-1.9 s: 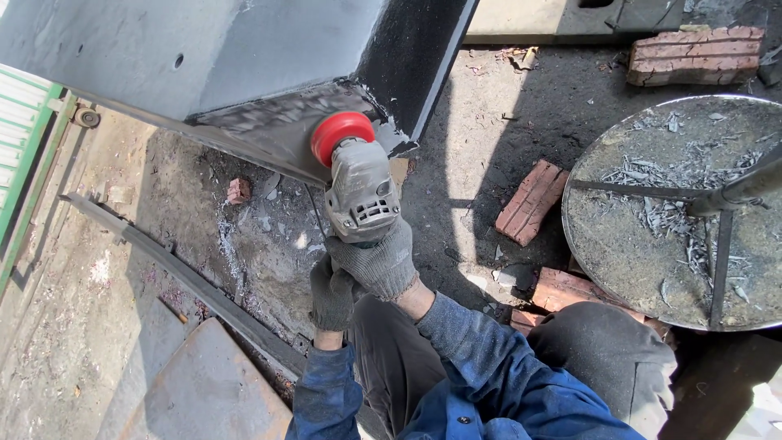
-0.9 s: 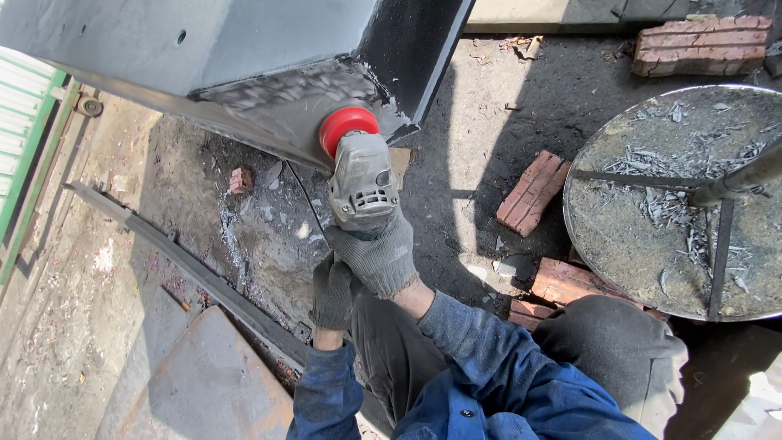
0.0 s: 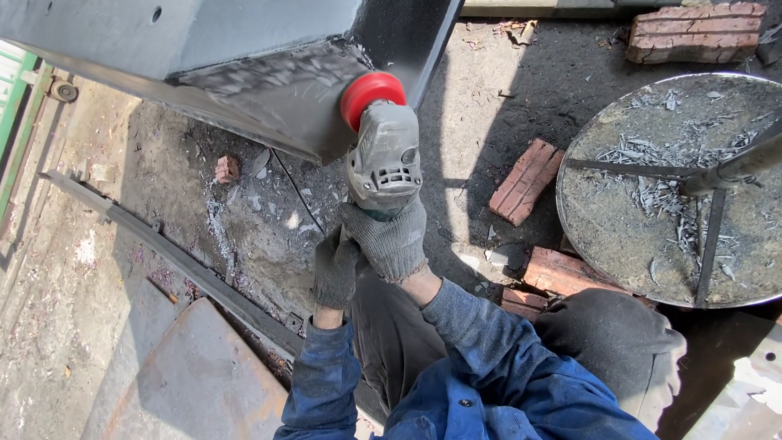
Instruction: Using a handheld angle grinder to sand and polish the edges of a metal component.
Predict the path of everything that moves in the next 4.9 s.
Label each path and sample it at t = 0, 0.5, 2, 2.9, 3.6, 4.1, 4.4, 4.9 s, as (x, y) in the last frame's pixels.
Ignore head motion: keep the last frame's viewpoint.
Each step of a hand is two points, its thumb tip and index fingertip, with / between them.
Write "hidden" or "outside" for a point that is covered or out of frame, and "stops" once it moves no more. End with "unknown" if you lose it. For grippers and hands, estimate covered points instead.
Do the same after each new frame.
grey angle grinder with red cup wheel: (384, 163) (390, 174) (413, 115) (416, 117) (395, 157) (401, 159) (394, 172) (398, 197)
left hand: (349, 235)/(360, 242) (356, 234)/(365, 234) (401, 230)/(396, 224) (417, 235)/(415, 213) (402, 242)/(411, 232) (392, 253)/(398, 246) (389, 258)/(395, 257) (386, 273)/(373, 243)
right hand: (344, 215)/(362, 190) (351, 217)/(372, 190) (381, 177)/(388, 151) (377, 179)/(407, 139) (350, 216)/(388, 172) (359, 217)/(386, 184) (356, 228)/(378, 197) (366, 241)/(379, 215)

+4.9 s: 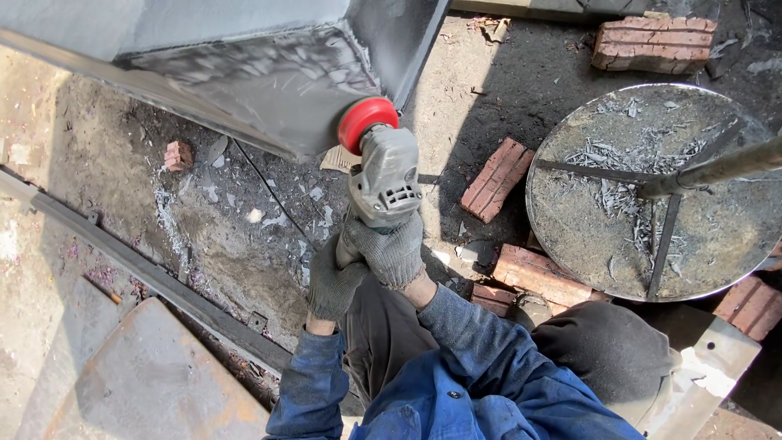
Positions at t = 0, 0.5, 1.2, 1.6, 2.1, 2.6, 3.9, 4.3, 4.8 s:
grey angle grinder with red cup wheel: (384, 183) (369, 187) (383, 200) (394, 199) (390, 204) (404, 199) (383, 216) (346, 219) (430, 167)
left hand: (369, 262)/(355, 230) (359, 265)/(351, 236) (370, 260)/(361, 232) (378, 266)/(366, 240) (381, 268)/(368, 236) (384, 271)/(375, 240) (377, 272)/(367, 245) (360, 263)/(350, 240) (407, 248)/(397, 230)
right hand: (350, 229)/(364, 202) (341, 237)/(355, 207) (355, 245)/(367, 212) (362, 246)/(374, 218) (360, 252)/(380, 210) (371, 244)/(385, 215) (359, 260)/(368, 228) (326, 261)/(348, 210) (391, 214)/(395, 190)

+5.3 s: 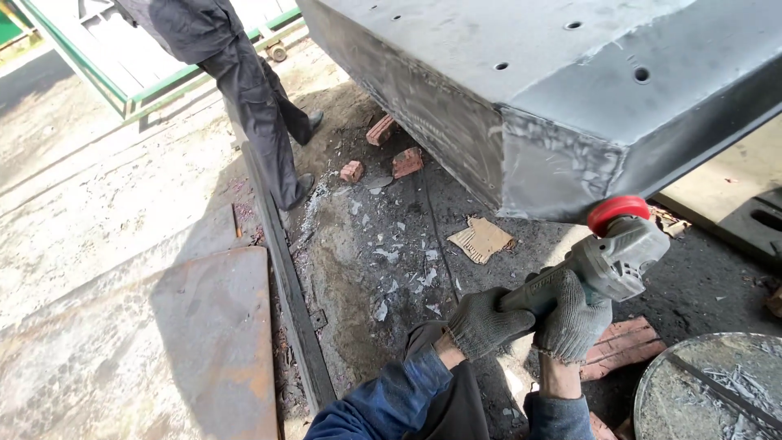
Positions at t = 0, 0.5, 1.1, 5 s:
grey angle grinder with red cup wheel: (601, 265) (614, 247) (707, 225) (728, 197)
left hand: (531, 323)/(517, 307) (554, 322)/(532, 308) (500, 190)/(490, 168) (492, 46)/(482, 31)
right hand: (567, 275)/(575, 259) (572, 262)/(589, 254) (652, 238)/(674, 228) (681, 211)/(705, 196)

